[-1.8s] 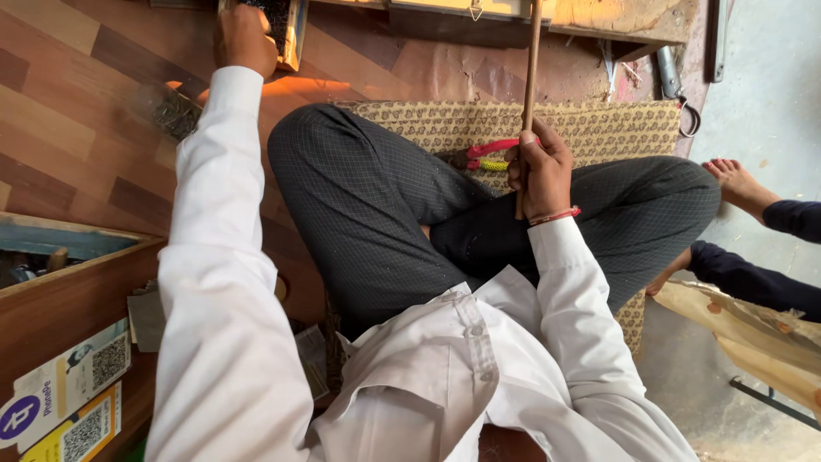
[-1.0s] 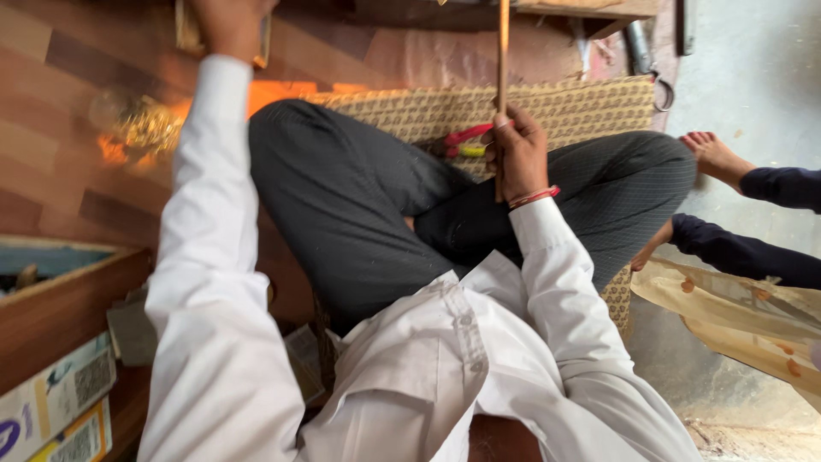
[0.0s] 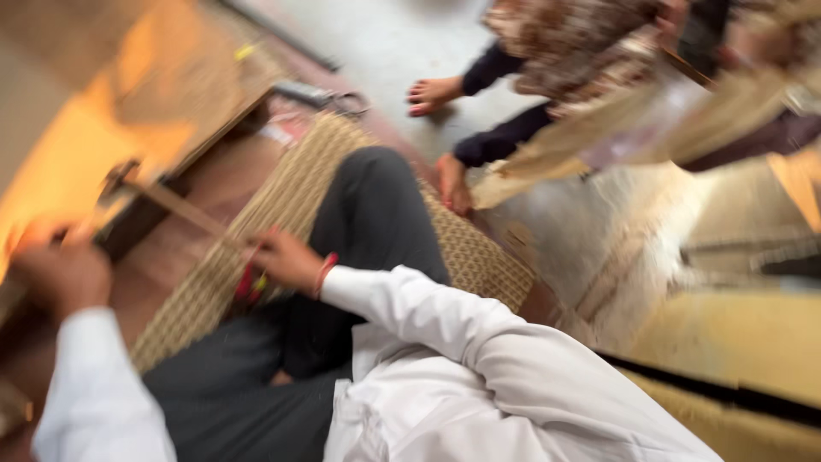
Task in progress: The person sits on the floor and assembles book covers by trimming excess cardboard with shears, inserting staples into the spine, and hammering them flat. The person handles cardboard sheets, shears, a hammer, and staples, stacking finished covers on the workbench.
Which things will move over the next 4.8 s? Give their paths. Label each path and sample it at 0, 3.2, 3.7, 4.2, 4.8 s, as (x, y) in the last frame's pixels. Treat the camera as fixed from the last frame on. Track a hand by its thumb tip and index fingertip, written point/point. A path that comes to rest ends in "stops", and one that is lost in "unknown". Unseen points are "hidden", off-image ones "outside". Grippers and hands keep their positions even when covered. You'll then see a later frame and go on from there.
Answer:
wooden-handled hammer: (190, 213) (225, 202) (224, 204) (221, 197) (217, 215)
cardboard cover with metal hook: (83, 148) hidden hidden (64, 280) (74, 285)
right hand: (233, 252)/(227, 244) (278, 233)/(260, 210) (273, 230)/(250, 211) (287, 239)/(269, 211) (289, 247)/(260, 227)

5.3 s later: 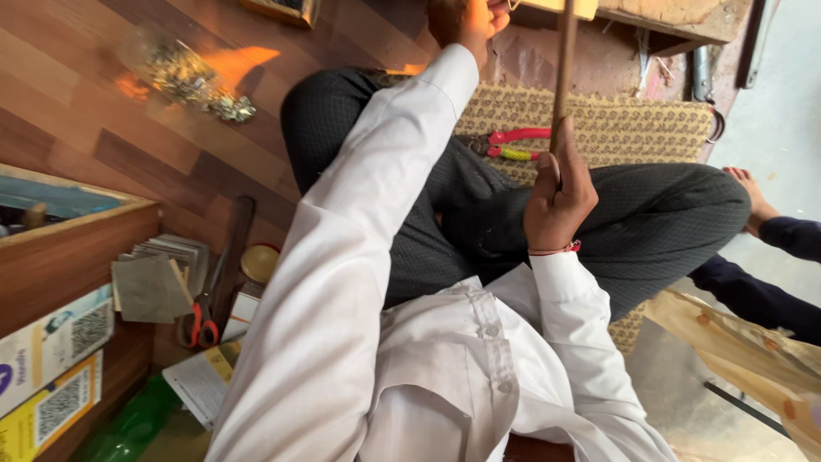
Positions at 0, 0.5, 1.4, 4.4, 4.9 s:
wooden-handled hammer: (564, 71) (544, 67) (540, 64) (566, 41) (546, 53)
right hand: (552, 153)/(569, 117) (538, 153)/(555, 116) (544, 147)/(561, 115) (555, 126)/(571, 92) (552, 125)/(563, 93)

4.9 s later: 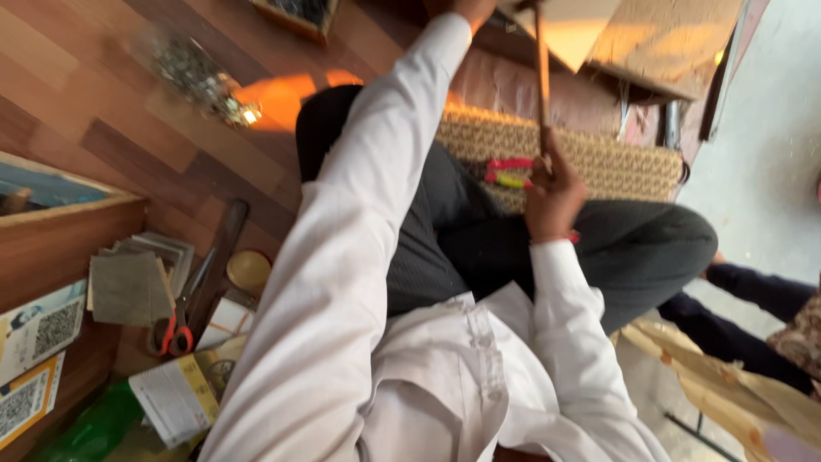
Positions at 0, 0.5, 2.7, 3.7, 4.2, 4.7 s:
wooden-handled hammer: (544, 92) (618, 87) (604, 95) (596, 93) stops
large metal shears: (671, 131) (671, 131) (671, 131) (671, 131) (663, 139) (727, 167)
right hand: (545, 158)/(557, 129) (592, 113)/(600, 92) (647, 58)/(643, 55) (661, 52)/(656, 48) (652, 163)/(671, 145) (700, 168)/(728, 166)

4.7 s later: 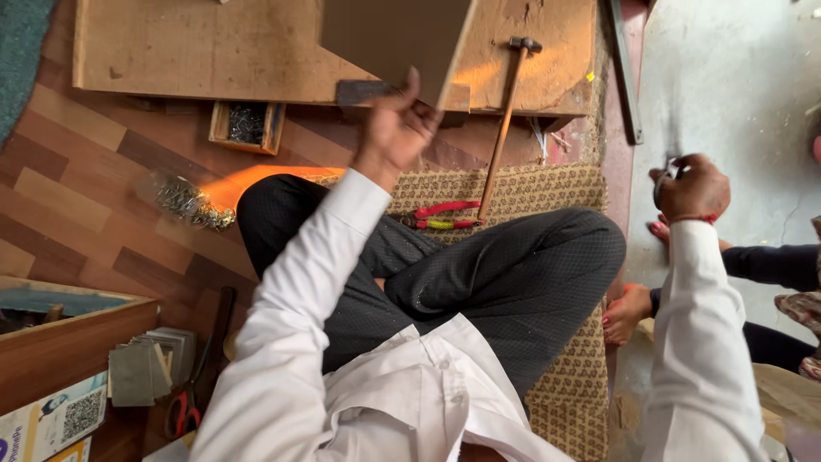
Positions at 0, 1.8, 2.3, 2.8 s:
large metal shears: (670, 162) (496, 106) (488, 84) (474, 64)
brown cardboard cover: (398, 38) hidden hidden (409, 52)
right hand: (648, 169)/(676, 160) (478, 161)/(518, 134) (468, 148)/(513, 103) (443, 137)/(501, 78)

